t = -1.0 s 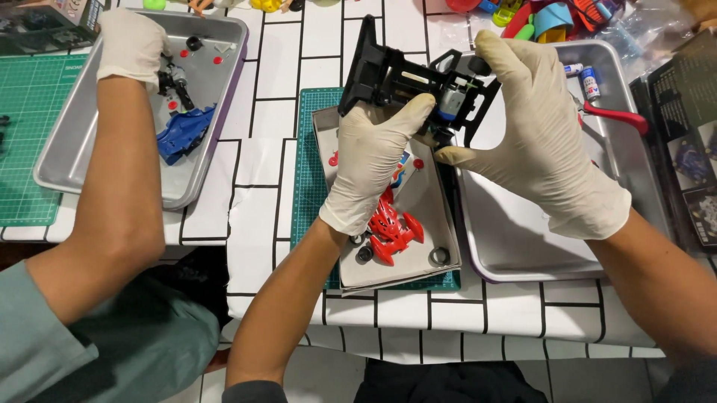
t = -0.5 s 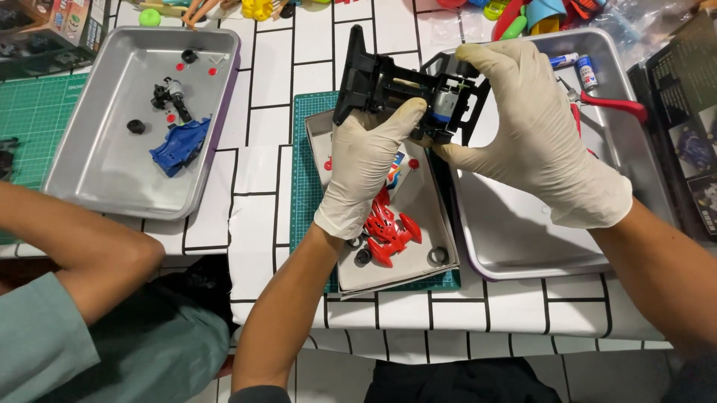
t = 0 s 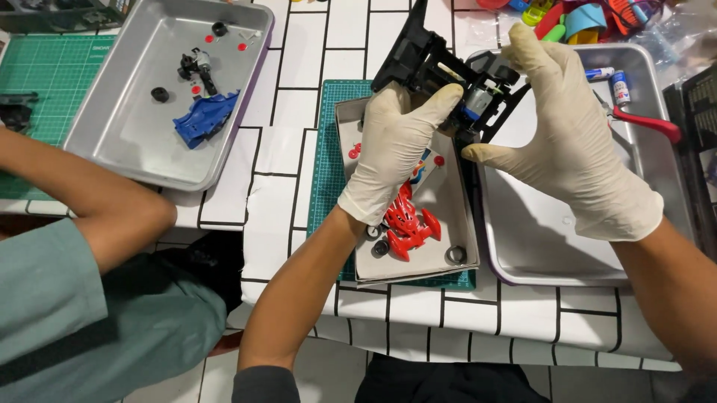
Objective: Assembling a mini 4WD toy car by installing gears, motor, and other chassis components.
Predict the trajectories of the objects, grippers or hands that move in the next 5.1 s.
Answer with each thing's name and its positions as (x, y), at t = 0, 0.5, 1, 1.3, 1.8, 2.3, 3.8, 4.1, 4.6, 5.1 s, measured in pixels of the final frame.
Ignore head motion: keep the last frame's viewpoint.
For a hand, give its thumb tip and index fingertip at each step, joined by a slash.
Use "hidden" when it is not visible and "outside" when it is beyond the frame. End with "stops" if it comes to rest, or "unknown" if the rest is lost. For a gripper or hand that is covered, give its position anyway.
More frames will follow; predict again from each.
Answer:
black toy car chassis with motor: (448, 81) (430, 70) (326, 36) (319, 37) (330, 36) (371, 55) (417, 108) (410, 121) (409, 121) (402, 76)
small black wheel hub: hidden hidden (353, 124) (371, 132) (400, 147) (428, 161) (499, 144) (442, 199) (427, 205) (427, 205)
black rubber tire ring: hidden hidden (353, 124) (370, 132) (398, 147) (426, 162) (461, 113) (432, 131) (396, 152) (370, 168)
left hand: (456, 89)/(452, 81) (435, 71)/(430, 65) (316, 26)/(322, 28) (305, 27)/(307, 14) (316, 24)/(325, 20) (366, 44)/(374, 45) (461, 132)/(466, 122) (382, 105)/(401, 89) (400, 115)/(382, 139) (391, 66)/(371, 98)
right hand: (471, 155)/(521, 27) (470, 141)/(525, 32) (443, 163)/(435, 150) (389, 128)/(359, 122) (392, 138)/(394, 132) (436, 167)/(423, 152) (487, 156)/(492, 127) (432, 208)/(437, 202) (458, 186)/(446, 162) (468, 167)/(452, 143)

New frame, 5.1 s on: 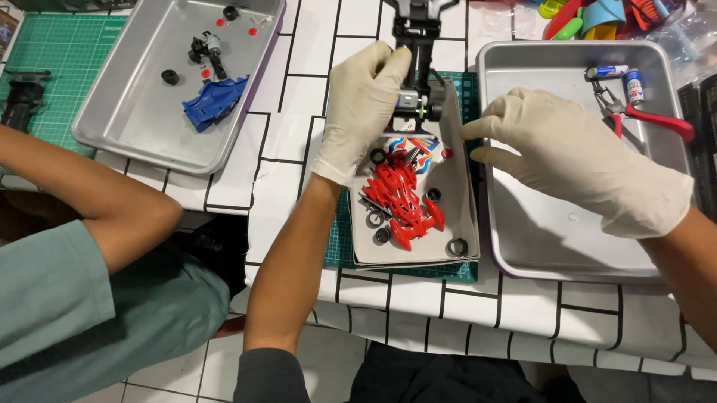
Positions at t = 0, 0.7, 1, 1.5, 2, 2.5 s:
black toy car chassis with motor: (417, 62) (355, 33) (357, 26) (452, 65) (500, 121) (504, 126)
left hand: (406, 51)/(384, 84) (325, 17)/outside (333, 18)/(347, 18) (443, 66)/(455, 42) (484, 125)/(495, 76) (489, 129)/(504, 86)
right hand: (479, 157)/(463, 132) (395, 136)/(406, 131) (426, 121)/(424, 119) (522, 80)/(521, 70) (526, 81)/(529, 77) (521, 82)/(521, 76)

